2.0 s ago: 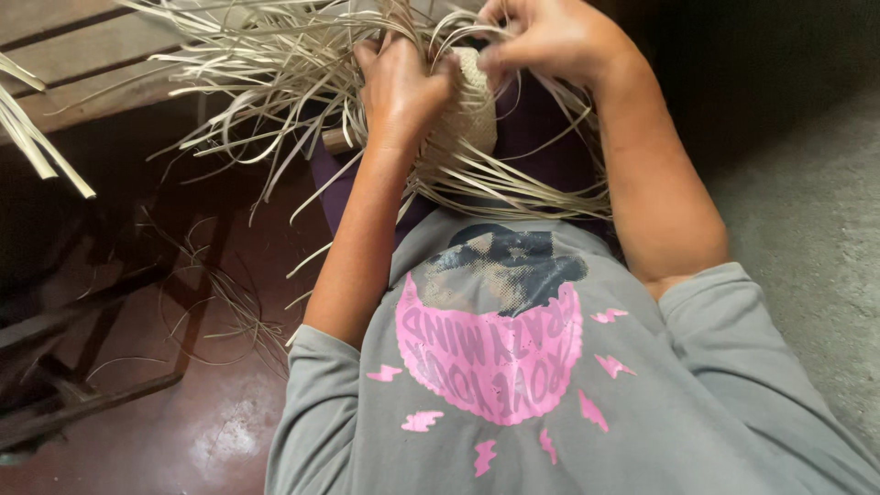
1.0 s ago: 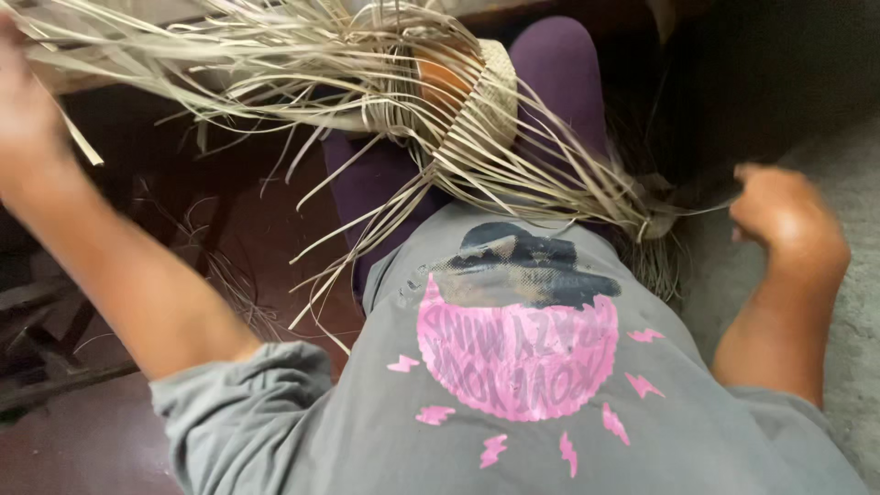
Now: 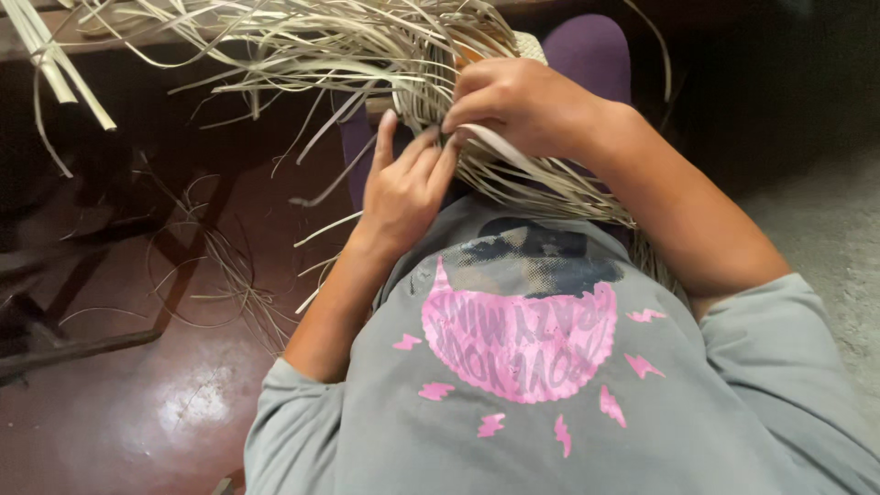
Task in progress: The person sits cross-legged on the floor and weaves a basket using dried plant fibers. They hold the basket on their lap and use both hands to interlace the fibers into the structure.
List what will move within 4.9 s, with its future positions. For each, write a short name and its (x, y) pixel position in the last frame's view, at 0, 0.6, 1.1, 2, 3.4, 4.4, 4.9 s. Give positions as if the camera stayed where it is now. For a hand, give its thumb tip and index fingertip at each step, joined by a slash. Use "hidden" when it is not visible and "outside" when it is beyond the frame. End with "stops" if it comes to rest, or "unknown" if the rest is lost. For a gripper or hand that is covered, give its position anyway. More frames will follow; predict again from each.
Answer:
partly woven straw basket on a wooden mold: (461, 76) (452, 76) (451, 75) (462, 72) (470, 90) (473, 89) (477, 86)
left hand: (440, 163)/(452, 142) (458, 151)/(448, 157) (456, 147)/(445, 161) (465, 150)/(449, 158) (461, 143)/(443, 165) (459, 147)/(443, 164) (445, 139)/(440, 140)
right hand: (453, 127)/(450, 132) (448, 134)/(445, 131) (437, 117)/(434, 110) (460, 130)/(456, 132) (514, 27)/(516, 38) (375, 228)/(396, 240) (353, 327)/(370, 324)

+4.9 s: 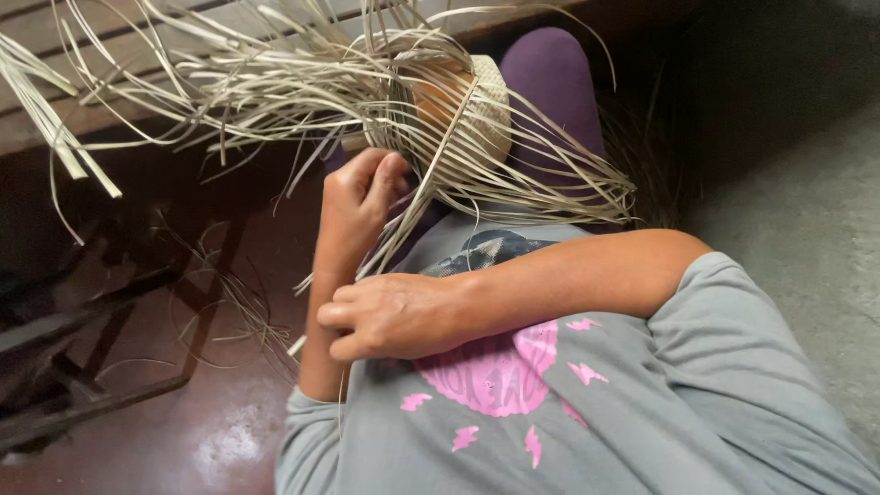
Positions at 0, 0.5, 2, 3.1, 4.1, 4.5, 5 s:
left hand: (415, 165)/(413, 166) (442, 172)/(446, 175) (423, 190)/(424, 193) (416, 200)/(422, 195) (436, 178)/(433, 185) (437, 174)/(434, 181) (436, 169)/(427, 166)
right hand: (341, 351)/(359, 347) (468, 65)/(461, 67) (471, 74)/(475, 68) (463, 32)/(478, 53) (478, 76)/(497, 97) (482, 81)/(499, 111) (476, 119)/(488, 136)

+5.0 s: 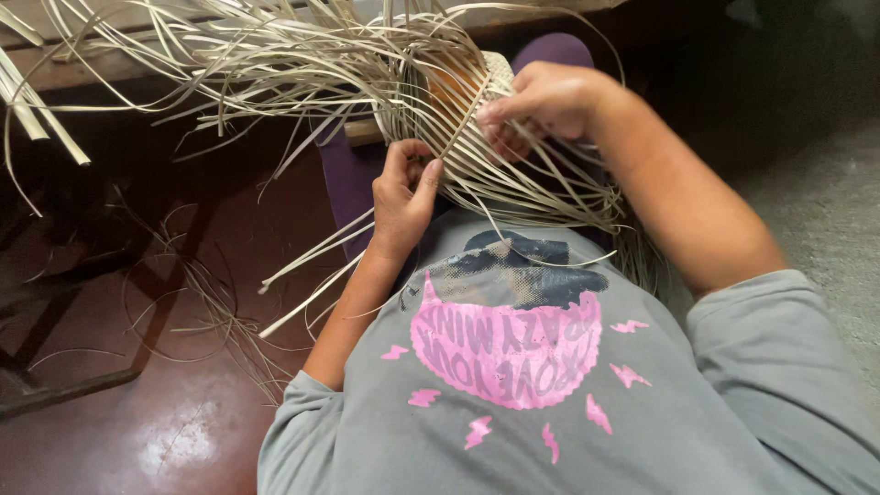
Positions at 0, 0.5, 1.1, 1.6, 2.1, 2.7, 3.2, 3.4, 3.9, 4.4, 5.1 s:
left hand: (437, 164)/(428, 160) (437, 162)/(430, 157) (437, 165)/(433, 172) (434, 165)/(431, 165) (440, 160)/(436, 165) (448, 154)/(440, 162) (448, 154)/(437, 163) (445, 156)/(434, 161) (451, 146)/(439, 150) (450, 149)/(429, 137) (452, 150)/(441, 96)
right hand: (480, 116)/(489, 134) (482, 112)/(488, 93) (448, 161)/(456, 167) (456, 225)/(467, 223) (470, 171)/(477, 166) (462, 170)/(470, 169) (445, 115)/(442, 100) (450, 132)/(438, 126) (470, 202)/(465, 200) (463, 174)/(468, 170) (450, 124)/(457, 125)

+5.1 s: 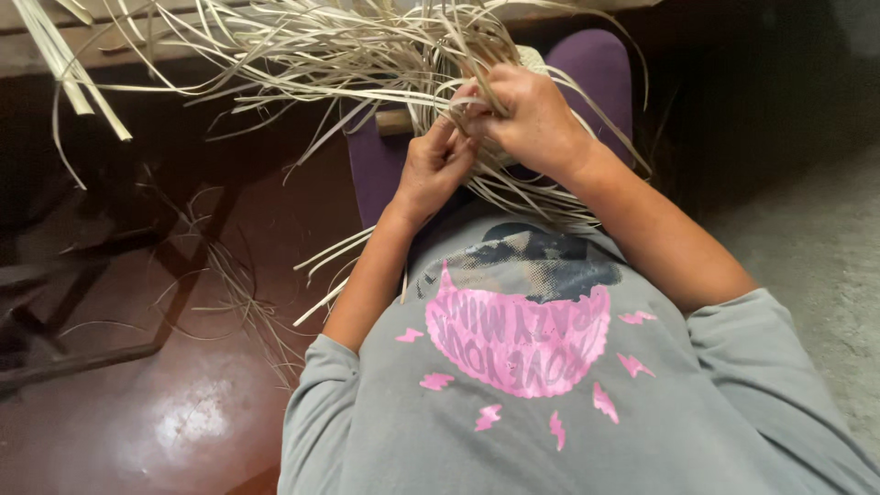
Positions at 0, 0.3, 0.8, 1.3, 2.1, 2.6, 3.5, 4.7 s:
left hand: (472, 144)/(465, 89) (476, 139)/(455, 78) (470, 136)/(438, 102) (475, 132)/(442, 73) (473, 136)/(437, 70) (474, 133)/(441, 92) (481, 127)/(462, 70) (478, 129)/(430, 58)
right hand: (471, 117)/(479, 118) (483, 117)/(490, 113) (489, 151)/(504, 145) (473, 93)/(472, 80) (463, 90)/(477, 83) (521, 116)/(536, 100) (477, 90)/(487, 89) (487, 70)/(501, 53)

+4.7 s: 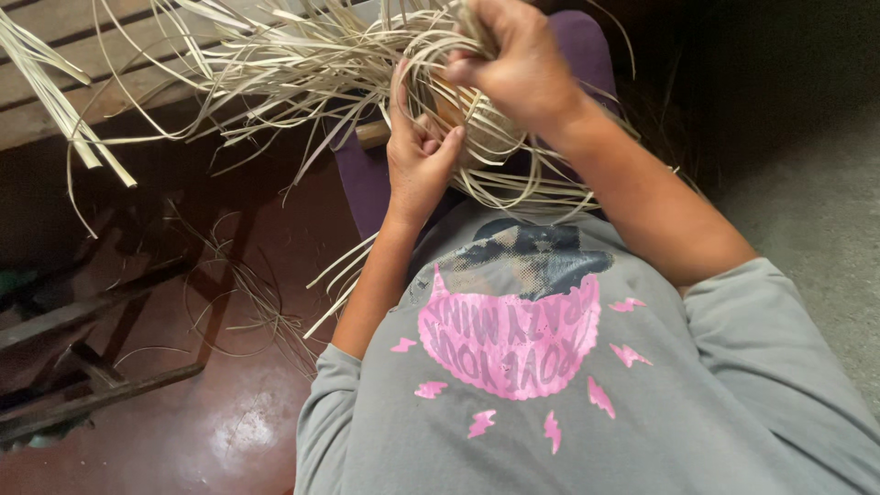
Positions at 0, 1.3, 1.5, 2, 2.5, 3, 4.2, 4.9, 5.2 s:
left hand: (460, 130)/(401, 67) (464, 119)/(443, 53) (462, 121)/(448, 64) (461, 120)/(443, 66) (461, 110)/(452, 70) (473, 111)/(449, 50) (469, 106)/(446, 47) (465, 104)/(447, 46) (472, 98)/(454, 48)
right hand: (454, 72)/(463, 54) (471, 127)/(485, 137) (448, 103)/(448, 107) (451, 83)/(457, 80) (491, 117)/(510, 114) (448, 79)/(443, 72) (471, 93)/(472, 94) (463, 65)/(476, 60) (483, 102)/(487, 85)

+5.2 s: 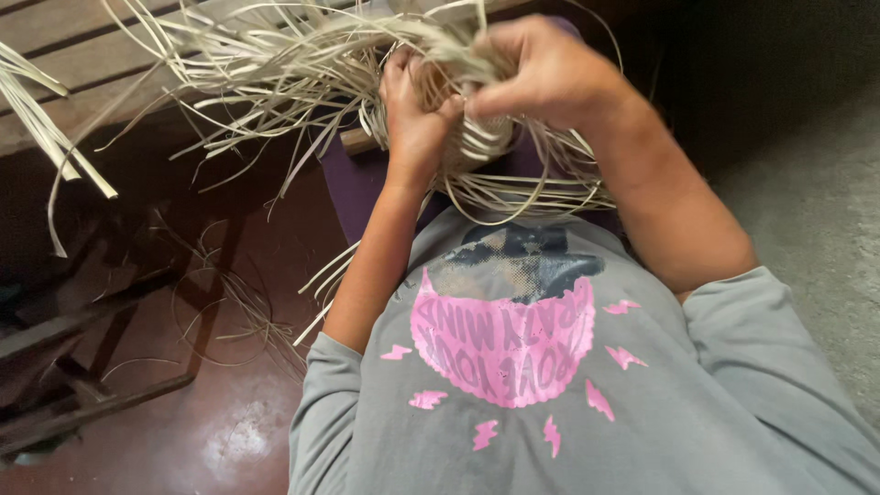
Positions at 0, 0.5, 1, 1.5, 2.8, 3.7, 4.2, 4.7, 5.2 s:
left hand: (460, 102)/(440, 52) (459, 101)/(448, 51) (456, 95)/(450, 49) (453, 93)/(436, 25) (451, 84)/(435, 20) (456, 89)/(442, 37) (448, 78)/(421, 6) (457, 81)/(424, 21) (454, 71)/(416, 19)
right hand: (471, 106)/(474, 89) (451, 81)/(456, 74) (453, 57)/(474, 63) (488, 82)/(495, 75) (484, 94)/(483, 89) (459, 61)/(459, 58) (480, 67)/(481, 56) (453, 43)/(452, 42) (455, 39)/(467, 35)

